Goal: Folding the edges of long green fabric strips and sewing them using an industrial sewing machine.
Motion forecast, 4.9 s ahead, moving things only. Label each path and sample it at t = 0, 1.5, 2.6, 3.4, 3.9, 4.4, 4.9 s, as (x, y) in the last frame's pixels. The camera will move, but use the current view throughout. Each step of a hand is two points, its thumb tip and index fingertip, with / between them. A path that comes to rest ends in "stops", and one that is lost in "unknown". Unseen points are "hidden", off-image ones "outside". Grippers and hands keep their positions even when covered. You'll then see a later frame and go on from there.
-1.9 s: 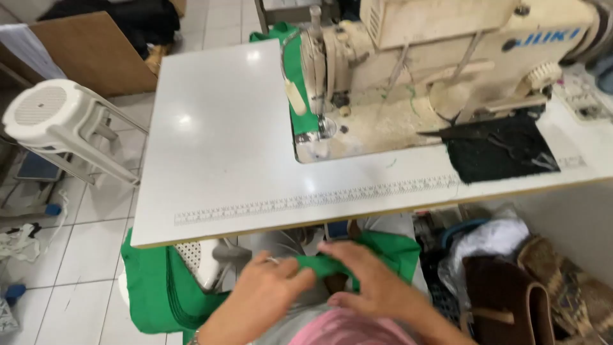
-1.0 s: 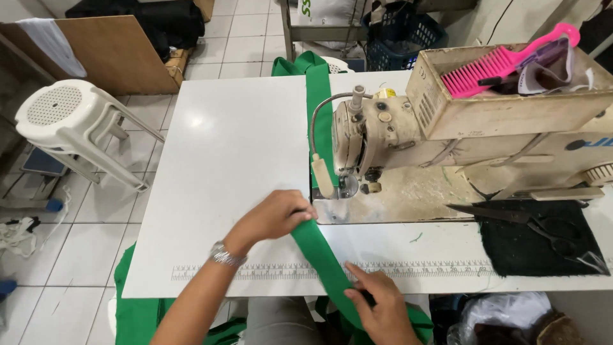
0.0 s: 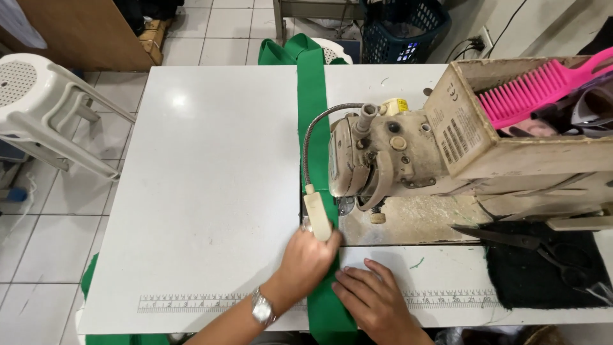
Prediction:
long green fabric strip: (329, 302) (330, 268) (326, 251) (326, 235) (325, 237) (321, 239) (323, 245)
left hand: (324, 238)/(330, 243) (365, 343)/(361, 326) (366, 338)/(358, 314) (356, 298)/(347, 259) (354, 277)/(338, 283) (360, 314)/(341, 296) (359, 309)/(344, 306)
right hand: (346, 295)/(334, 287) (357, 334)/(345, 307) (342, 225)/(334, 211) (342, 293)/(343, 281) (342, 237)/(335, 229) (347, 230)/(333, 218) (354, 314)/(352, 301)

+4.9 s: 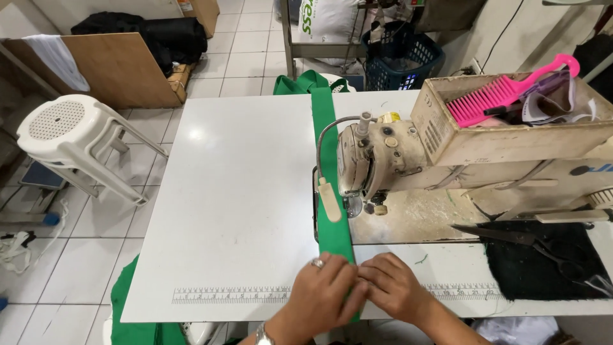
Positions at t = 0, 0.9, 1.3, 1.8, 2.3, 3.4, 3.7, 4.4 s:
long green fabric strip: (332, 230) (334, 233) (333, 228) (329, 180) (331, 173) (331, 178) (331, 176) (326, 165)
left hand: (364, 280)/(352, 280) (383, 329)/(361, 304) (363, 286)/(360, 285) (360, 267)/(351, 249) (342, 245)/(344, 247) (361, 262)/(349, 248) (352, 237)/(345, 224) (330, 272)/(332, 280)
right hand: (361, 288)/(359, 280) (353, 228)/(344, 214) (355, 272)/(346, 262) (353, 271)/(353, 268) (352, 233)/(342, 223) (348, 265)/(356, 264) (350, 241)/(352, 241) (349, 226)/(341, 217)

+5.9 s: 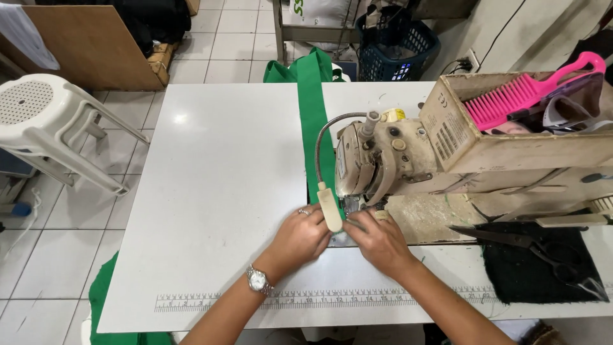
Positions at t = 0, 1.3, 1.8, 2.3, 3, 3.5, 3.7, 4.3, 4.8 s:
long green fabric strip: (314, 134) (311, 109) stops
long green fabric strip: hidden (131, 319) outside outside outside (339, 324) (323, 320) (334, 291) (336, 276)
left hand: (336, 232)/(331, 225) (148, 342)/(147, 342) outside outside outside (293, 307)/(302, 292) (301, 277)/(307, 277) (337, 235)/(338, 233) (346, 223)/(341, 213)

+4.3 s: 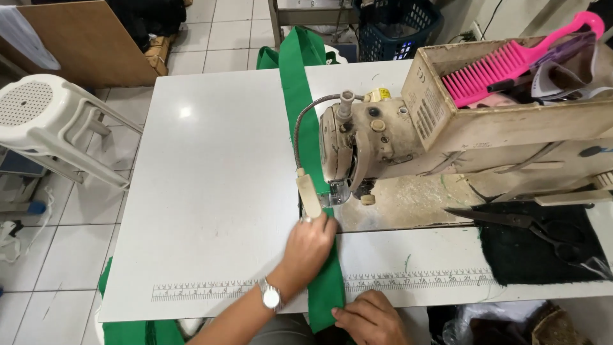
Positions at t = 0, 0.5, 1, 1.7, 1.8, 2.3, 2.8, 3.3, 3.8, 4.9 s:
long green fabric strip: (327, 283) (327, 265) (324, 263) (331, 275) (336, 272) (332, 264) (317, 260) (322, 250) (319, 246) (319, 246)
left hand: (328, 227)/(329, 225) (337, 215)/(331, 204) (335, 207)/(324, 186) (331, 239)/(335, 235) (336, 245)/(337, 229) (333, 229)/(333, 220) (339, 299)/(339, 308) (336, 297)/(333, 280) (347, 169)/(349, 174) unknown
right hand: (334, 318)/(333, 311) (343, 291)/(337, 284) (339, 267)/(333, 263) (340, 252)/(338, 250) (342, 251)/(341, 248) (339, 215)/(333, 209) (341, 232)/(326, 224) (355, 231)/(337, 221) (359, 227)/(344, 216) (379, 238)/(353, 229)

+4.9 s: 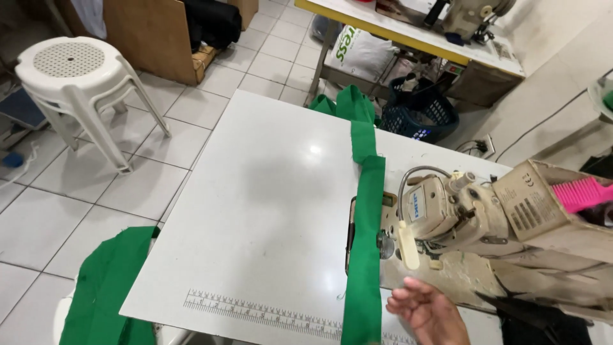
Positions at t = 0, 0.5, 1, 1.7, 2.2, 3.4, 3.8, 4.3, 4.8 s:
large black scissors: (541, 321) (541, 321) (541, 321) (541, 321) (552, 331) (555, 336) stops
right hand: (434, 295)/(407, 279) (392, 286)/(381, 290) (415, 280)/(405, 276) (421, 324)/(419, 328) (496, 308)/(496, 290) (409, 260)/(414, 263) (384, 250)/(392, 259) stops

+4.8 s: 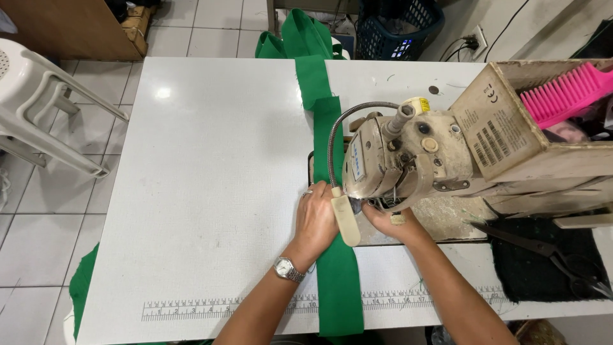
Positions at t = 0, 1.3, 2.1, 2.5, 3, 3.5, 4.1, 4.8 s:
right hand: (356, 204)/(369, 202) (352, 201)/(366, 190) (361, 202)/(364, 193) (368, 196)/(362, 185) (370, 192)/(362, 182) (371, 190)/(361, 181) (370, 188)/(359, 180) (368, 188)/(356, 180)

